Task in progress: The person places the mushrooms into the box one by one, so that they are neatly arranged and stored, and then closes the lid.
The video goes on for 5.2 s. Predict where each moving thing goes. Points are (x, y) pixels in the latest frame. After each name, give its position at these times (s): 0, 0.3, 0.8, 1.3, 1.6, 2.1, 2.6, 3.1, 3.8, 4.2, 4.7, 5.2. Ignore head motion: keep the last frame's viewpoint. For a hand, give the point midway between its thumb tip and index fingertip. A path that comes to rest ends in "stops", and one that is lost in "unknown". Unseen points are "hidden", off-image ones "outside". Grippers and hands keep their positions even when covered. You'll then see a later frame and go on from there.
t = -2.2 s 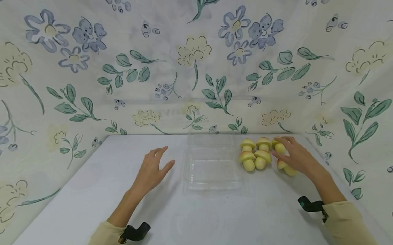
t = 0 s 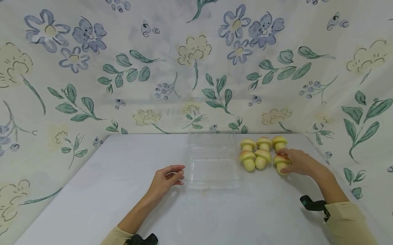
yellow toy mushroom with reddish cap: (282, 164) (281, 163) (281, 163) (281, 161) (280, 157) (277, 153) (274, 152) (267, 153) (256, 149) (247, 148) (237, 148) (220, 154)
right hand: (266, 162) (266, 163) (266, 163) (265, 160) (266, 157) (263, 152) (261, 151) (254, 151) (242, 147) (234, 146) (223, 147) (207, 154)

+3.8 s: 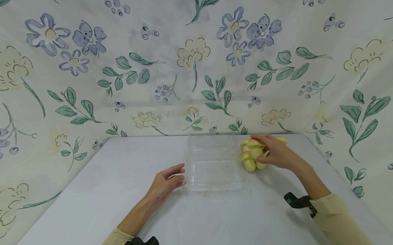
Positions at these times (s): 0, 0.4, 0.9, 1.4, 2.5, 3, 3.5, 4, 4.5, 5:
yellow toy mushroom with reddish cap: (256, 149) (247, 148) (237, 148) (220, 155) (199, 162) stops
right hand: (243, 148) (234, 147) (223, 148) (207, 155) (186, 162) (185, 161) (185, 160) (189, 160) (198, 156) (219, 150)

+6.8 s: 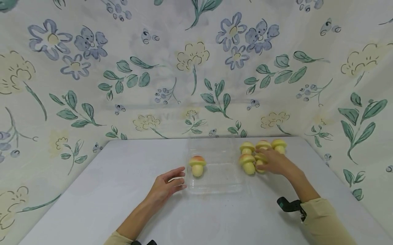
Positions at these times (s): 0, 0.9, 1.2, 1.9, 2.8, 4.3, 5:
yellow toy mushroom with pale peach cap: (260, 163) (262, 163) (262, 163) (263, 163) (264, 158) (241, 159) (229, 161)
right hand: (245, 157) (248, 160) (248, 161) (249, 162) (249, 158) (228, 158) (215, 161)

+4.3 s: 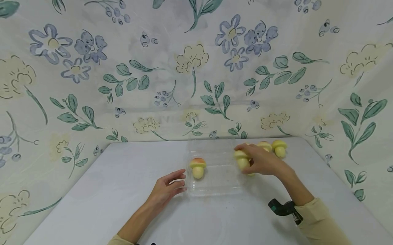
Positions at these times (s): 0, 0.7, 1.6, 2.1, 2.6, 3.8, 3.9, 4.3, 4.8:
yellow toy mushroom with pale peach cap: (242, 160) (229, 162) (218, 164) (214, 166) stops
right hand: (228, 160) (216, 162) (204, 163) (201, 164) (201, 164) (211, 161) (213, 159) (228, 152) (236, 159)

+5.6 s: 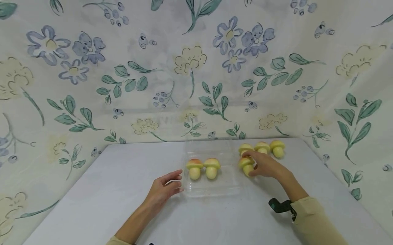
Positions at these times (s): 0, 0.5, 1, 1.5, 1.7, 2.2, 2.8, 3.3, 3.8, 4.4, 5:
yellow toy mushroom with reddish cap: (247, 167) (248, 167) (250, 167) (250, 167) (249, 167) (249, 167) (250, 167) (250, 164) (249, 159) (245, 159) (239, 157)
right hand: (235, 165) (235, 165) (237, 165) (237, 165) (237, 165) (237, 166) (237, 166) (238, 162) (237, 158) (233, 159) (226, 156)

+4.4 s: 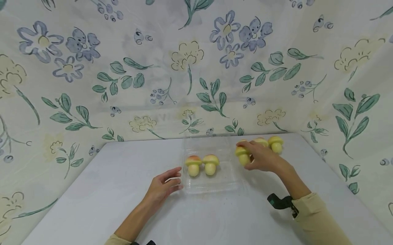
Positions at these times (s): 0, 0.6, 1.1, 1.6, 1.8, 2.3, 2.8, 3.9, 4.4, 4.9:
yellow toy mushroom with reddish cap: (243, 156) (237, 154) (227, 157) (224, 160) (224, 160) (223, 163) stops
right hand: (231, 155) (224, 153) (216, 156) (212, 158) (213, 158) (213, 158) (213, 159) (234, 150) (245, 149) (254, 146)

